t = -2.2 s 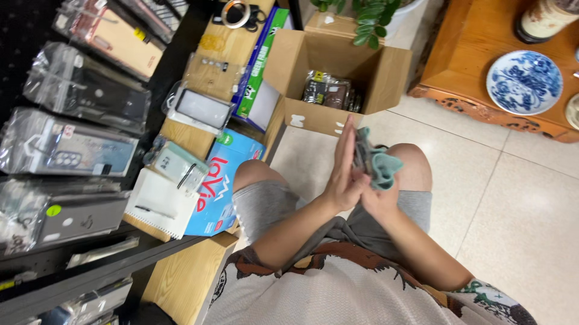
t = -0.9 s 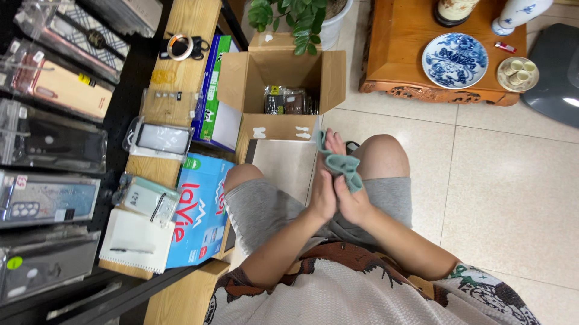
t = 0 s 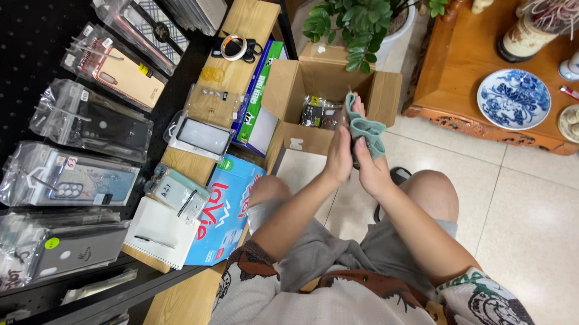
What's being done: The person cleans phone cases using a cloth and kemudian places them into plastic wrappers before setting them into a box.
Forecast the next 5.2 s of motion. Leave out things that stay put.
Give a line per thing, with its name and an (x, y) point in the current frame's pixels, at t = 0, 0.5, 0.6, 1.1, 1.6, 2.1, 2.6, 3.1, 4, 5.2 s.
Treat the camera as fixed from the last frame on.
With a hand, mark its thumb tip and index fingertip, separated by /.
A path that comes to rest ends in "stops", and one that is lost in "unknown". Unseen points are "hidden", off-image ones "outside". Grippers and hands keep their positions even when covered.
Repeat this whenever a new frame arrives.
green cleaning cloth: (365, 129) (374, 83) (359, 98) (348, 99) (304, 137) (329, 115) (361, 95) (334, 118) (372, 89) (301, 145)
wrapped black-rimmed phone case with yellow print: (353, 149) (357, 96) (353, 101) (338, 122) (324, 101) (335, 110) (349, 121) (350, 118) (353, 113) (309, 104)
left hand: (341, 127)/(348, 99) (359, 109)/(363, 61) (341, 100)/(342, 55) (327, 104)/(348, 75) (313, 91)/(313, 60) (319, 136)/(344, 122) (342, 135)/(364, 88) (320, 129)/(339, 101) (346, 131)/(358, 82) (277, 114)/(331, 102)
right hand: (357, 133)/(352, 109) (357, 82)/(349, 63) (347, 107)/(336, 99) (340, 108)/(338, 70) (301, 154)/(290, 120) (325, 131)/(318, 91) (362, 107)/(353, 64) (320, 129)/(328, 85) (367, 91)/(367, 47) (298, 164)/(285, 129)

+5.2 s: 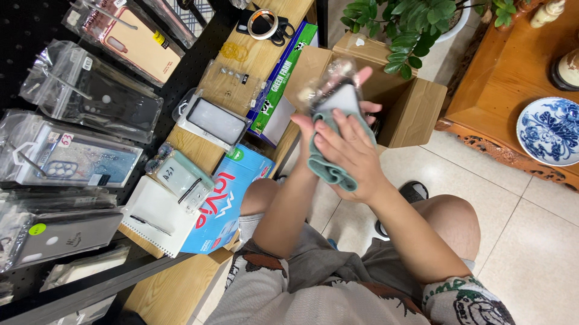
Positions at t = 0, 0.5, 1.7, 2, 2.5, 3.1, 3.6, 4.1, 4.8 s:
green cleaning cloth: (329, 161) (339, 143) (312, 151) (345, 132) (318, 153) (317, 152) (353, 127) (309, 150) (381, 109)
wrapped black-rimmed phone case with yellow print: (341, 108) (349, 132) (298, 104) (351, 141) (299, 106) (307, 108) (350, 151) (303, 106) (333, 128)
left hand: (303, 114)/(366, 110) (325, 89)/(378, 86) (256, 83)/(302, 62) (329, 91)/(367, 80) (254, 86)/(293, 61) (270, 88)/(310, 67) (343, 102)/(368, 88) (260, 90)/(303, 65) (322, 95)/(313, 94)
right hand: (323, 181)/(314, 139) (328, 152)/(327, 111) (306, 164)/(296, 134) (337, 135)/(334, 101) (308, 167)/(298, 135) (311, 164)/(304, 130) (343, 135)/(341, 96) (305, 165)/(296, 130) (384, 89)/(382, 89)

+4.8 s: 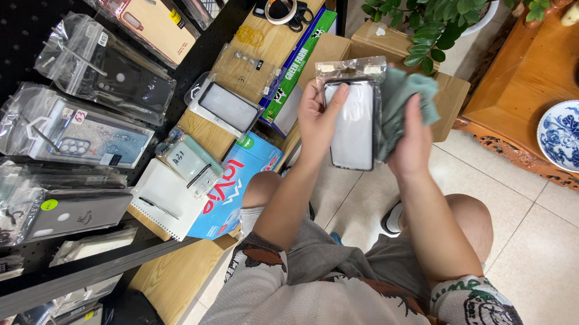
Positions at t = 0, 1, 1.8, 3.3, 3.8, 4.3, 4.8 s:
green cleaning cloth: (404, 104) (395, 112) (388, 111) (344, 148) (378, 129) (383, 125) (353, 144)
wrapped black-rimmed phone case with yellow print: (352, 121) (354, 128) (351, 124) (347, 68) (370, 112) (377, 131) (354, 92)
left hand: (343, 86)/(333, 85) (363, 100)/(345, 91) (354, 93)/(337, 83) (323, 89)/(342, 55) (358, 121)/(378, 105) (364, 129)/(392, 124) (323, 94)/(374, 87)
right hand: (411, 82)/(405, 82) (383, 105)/(374, 102) (374, 107)/(366, 110) (337, 153)/(334, 120) (371, 120)/(370, 99) (378, 115)/(377, 94) (337, 154)/(334, 122)

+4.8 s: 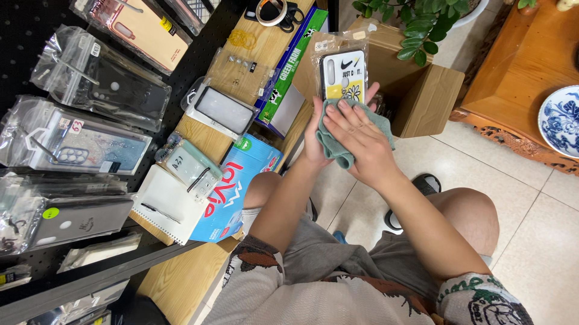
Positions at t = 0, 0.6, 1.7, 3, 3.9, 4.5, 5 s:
green cleaning cloth: (344, 140) (436, 86) (397, 98) (420, 89) (415, 89) (346, 139) (339, 140)
wrapped black-rimmed phone case with yellow print: (345, 88) (381, 114) (361, 104) (373, 107) (360, 97) (290, 88) (234, 130)
left hand: (314, 92)/(364, 82) (371, 117)/(371, 93) (355, 104)/(354, 89) (371, 106)/(367, 91) (356, 97)/(350, 86) (275, 83)/(275, 75) (201, 133)/(239, 104)
right hand: (328, 150)/(324, 119) (414, 83)/(426, 61) (379, 103)/(375, 106) (400, 94)/(395, 84) (410, 89)/(404, 88) (348, 143)/(330, 134) (341, 141)/(335, 141)

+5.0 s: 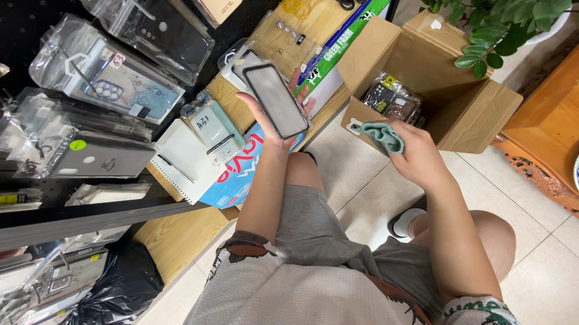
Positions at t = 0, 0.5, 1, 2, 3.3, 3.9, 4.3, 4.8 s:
green cleaning cloth: (382, 135) (385, 135) (391, 134) (401, 130) (494, 102) (402, 112) (388, 128) (389, 129)
wrapped black-rimmed phone case with yellow print: (274, 99) (258, 83) (258, 79) stops
clear phone case packet marked A31: (211, 127) (211, 127) (211, 127) (207, 116) (378, 80) (405, 108) (389, 90) (382, 84)
left hand: (239, 94)/(285, 73) (238, 71)/(235, 77) (246, 69)/(228, 78) (223, 127)/(196, 113) (376, 91)/(370, 70) (395, 129)/(402, 99) (380, 106)/(383, 80) (371, 96)/(376, 78)
right hand: (384, 136)/(376, 134) (385, 133)/(382, 132) (392, 134)/(386, 126) (400, 128)/(394, 123) (489, 101)/(499, 81) (409, 117)/(411, 90) (396, 130)/(387, 105) (382, 140)/(387, 107)

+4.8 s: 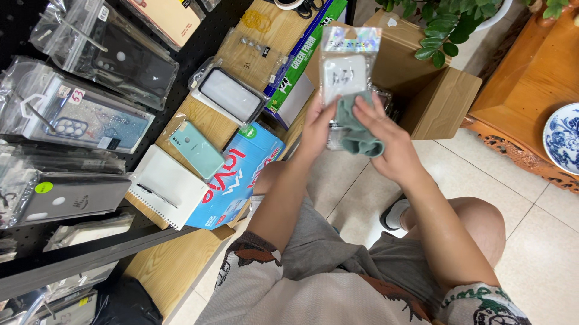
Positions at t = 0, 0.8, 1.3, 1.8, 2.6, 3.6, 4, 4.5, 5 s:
green cleaning cloth: (358, 128) (355, 131) (438, 113) (349, 146) (370, 123) (397, 109) (343, 164) (426, 105) (351, 158)
clear phone case packet marked A31: (346, 87) (357, 89) (361, 101) (348, 82) (374, 95) (380, 116) (328, 79) (374, 103) (323, 79)
left hand: (338, 99)/(341, 81) (342, 98)/(345, 82) (349, 105)/(355, 92) (334, 83)/(335, 78) (355, 105)/(367, 91) (368, 117)/(374, 105) (314, 75)/(315, 68) (362, 115)/(366, 100) (304, 77)/(309, 71)
right hand: (353, 140)/(352, 108) (348, 146)/(348, 114) (426, 114)/(427, 85) (348, 158)/(335, 133) (365, 135)/(363, 104) (393, 122)/(401, 81) (347, 175)/(328, 153) (409, 111)/(410, 89) (363, 171)/(336, 155)

